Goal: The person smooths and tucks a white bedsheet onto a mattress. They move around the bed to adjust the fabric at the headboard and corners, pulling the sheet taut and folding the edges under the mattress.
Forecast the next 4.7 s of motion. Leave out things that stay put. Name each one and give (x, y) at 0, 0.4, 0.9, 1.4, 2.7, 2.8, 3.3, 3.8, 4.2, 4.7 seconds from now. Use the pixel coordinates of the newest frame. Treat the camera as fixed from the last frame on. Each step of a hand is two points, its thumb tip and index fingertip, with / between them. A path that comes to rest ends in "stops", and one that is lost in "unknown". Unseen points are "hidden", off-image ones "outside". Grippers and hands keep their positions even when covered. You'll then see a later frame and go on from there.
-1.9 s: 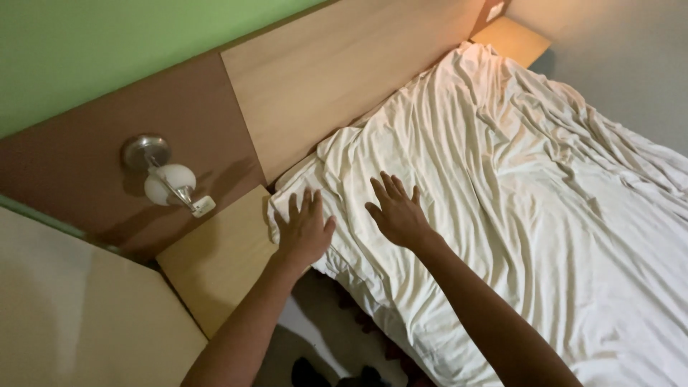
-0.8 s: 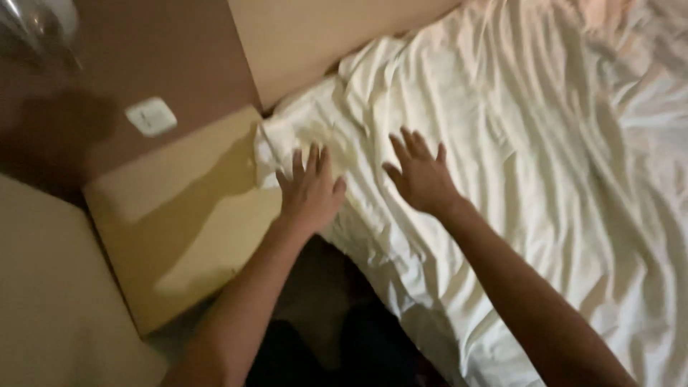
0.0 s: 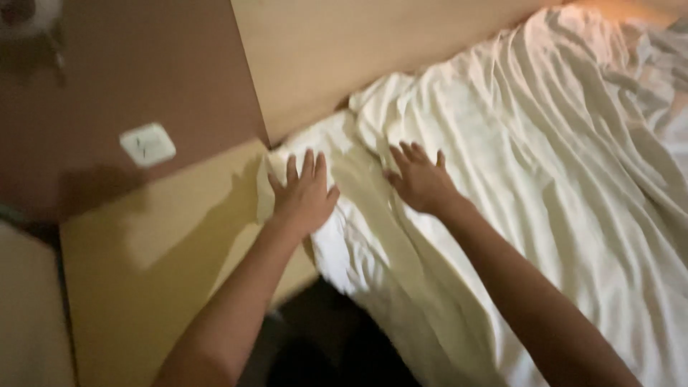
white bedsheet: (581, 199) (581, 199) (595, 236) (592, 240) (588, 247) (593, 248) (554, 222) outside stops
left hand: (337, 187)/(318, 154) (339, 215)/(318, 181) (336, 242)/(316, 212) (325, 230)/(311, 204) (356, 232)/(347, 202) (370, 234)/(357, 204) (330, 236)/(300, 203) (353, 220)/(341, 183) (405, 245)/(385, 201) (470, 307)/(446, 242)
right hand: (386, 174)/(394, 146) (365, 195)/(368, 167) (364, 218)/(361, 193) (363, 212)/(354, 181) (389, 203)/(381, 189) (390, 199)/(386, 183) (341, 204)/(337, 186) (407, 208)/(416, 179) (465, 241)/(483, 205) (537, 300)/(560, 252)

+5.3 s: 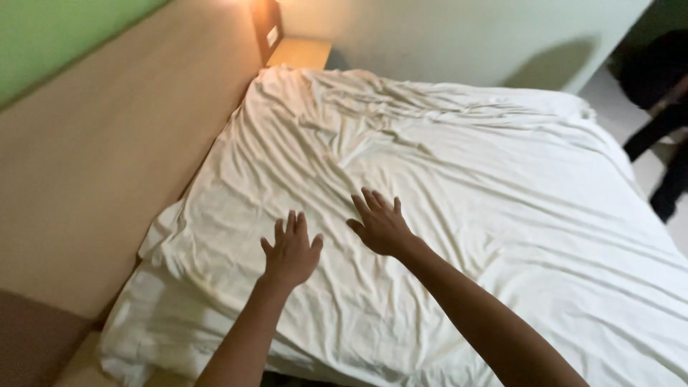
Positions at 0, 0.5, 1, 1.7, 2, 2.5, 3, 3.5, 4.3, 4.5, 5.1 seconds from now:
left hand: (319, 237)/(299, 213) (349, 262)/(330, 229) (411, 299)/(398, 255) (435, 355)/(437, 300) outside/(449, 329) outside outside outside outside outside outside/(355, 336)
right hand: (349, 222)/(357, 195) (391, 247)/(403, 215) (468, 295)/(490, 259) (506, 376)/(547, 345) outside outside outside outside outside outside outside/(492, 380)

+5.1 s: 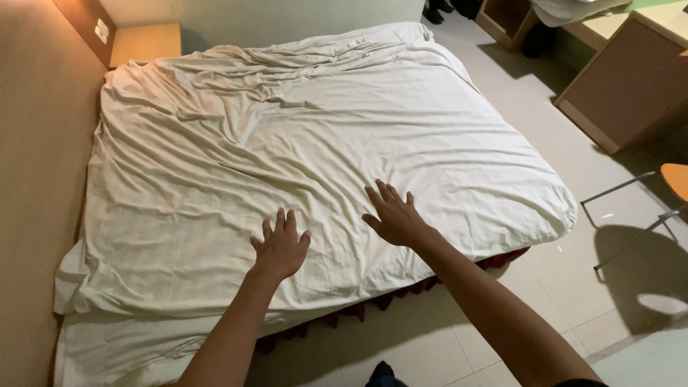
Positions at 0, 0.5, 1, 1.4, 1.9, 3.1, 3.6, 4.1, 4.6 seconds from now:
left hand: (308, 234)/(289, 211) (296, 186)/(276, 169) (284, 167)/(258, 158) (284, 157)/(254, 149) (311, 172)/(278, 170) (401, 153)/(374, 153) (403, 140)/(377, 142) (419, 137)/(395, 145) (455, 152)/(441, 166)
right hand: (364, 217)/(369, 188) (347, 163)/(347, 137) (328, 137)/(321, 116) (319, 126)/(308, 108) (336, 141)/(319, 125) (414, 116)/(395, 103) (406, 110)/(387, 100) (411, 109)/(388, 101) (436, 122)/(411, 118)

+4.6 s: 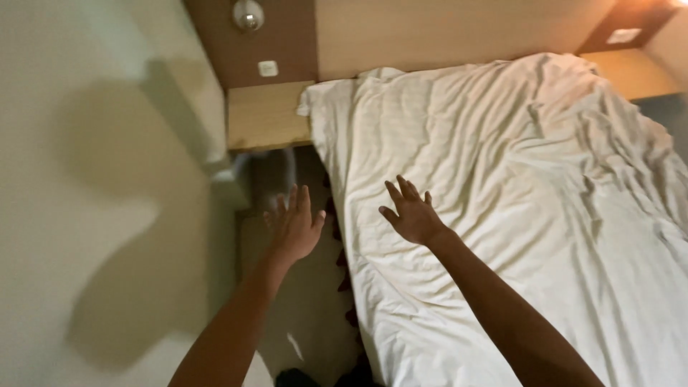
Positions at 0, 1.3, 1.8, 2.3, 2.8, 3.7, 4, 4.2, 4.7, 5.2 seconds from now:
left hand: (324, 211)/(305, 185) outside outside outside outside outside outside outside outside outside
right hand: (381, 210)/(389, 182) outside/(346, 375) outside outside outside outside outside outside outside outside

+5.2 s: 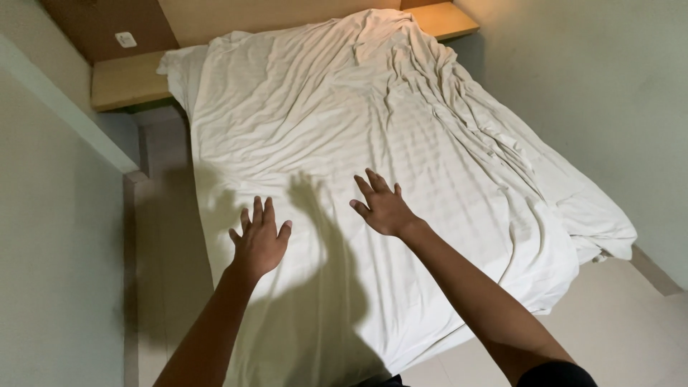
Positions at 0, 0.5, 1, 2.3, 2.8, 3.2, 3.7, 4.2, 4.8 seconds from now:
left hand: (288, 223)/(266, 199) (291, 221)/(267, 198) (292, 220)/(267, 197) (286, 221)/(259, 197) (260, 227)/(232, 206) (183, 267)/(147, 253) (119, 308)/(78, 298) (211, 252)/(181, 235) (307, 209)/(290, 185)
right hand: (351, 203)/(358, 176) (352, 193)/(357, 167) (350, 192)/(354, 166) (345, 192)/(348, 166) (315, 203)/(318, 175) (234, 235)/(231, 204) (174, 264)/(169, 230) (259, 220)/(260, 190) (359, 194)/(369, 170)

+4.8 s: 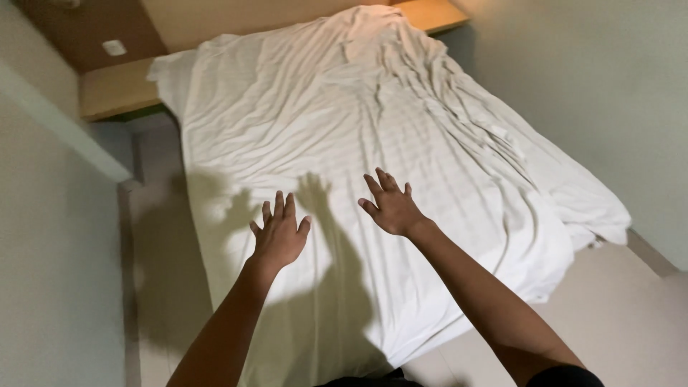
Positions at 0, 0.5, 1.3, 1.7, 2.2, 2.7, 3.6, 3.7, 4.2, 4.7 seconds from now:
left hand: (308, 219)/(288, 195) (330, 212)/(316, 188) (372, 240)/(349, 219) (382, 251)/(356, 230) (418, 246)/(393, 223) (493, 229)/(468, 204) (509, 200)/(486, 179) (511, 191)/(489, 170) (541, 159)/(522, 139) (567, 149)/(538, 136)
right hand: (361, 201)/(368, 175) (383, 201)/(394, 180) (424, 220)/(425, 197) (441, 232)/(439, 207) (471, 229)/(470, 204) (537, 218)/(538, 194) (551, 190)/(547, 169) (552, 185)/(550, 164) (584, 148)/(588, 128) (585, 137)/(579, 117)

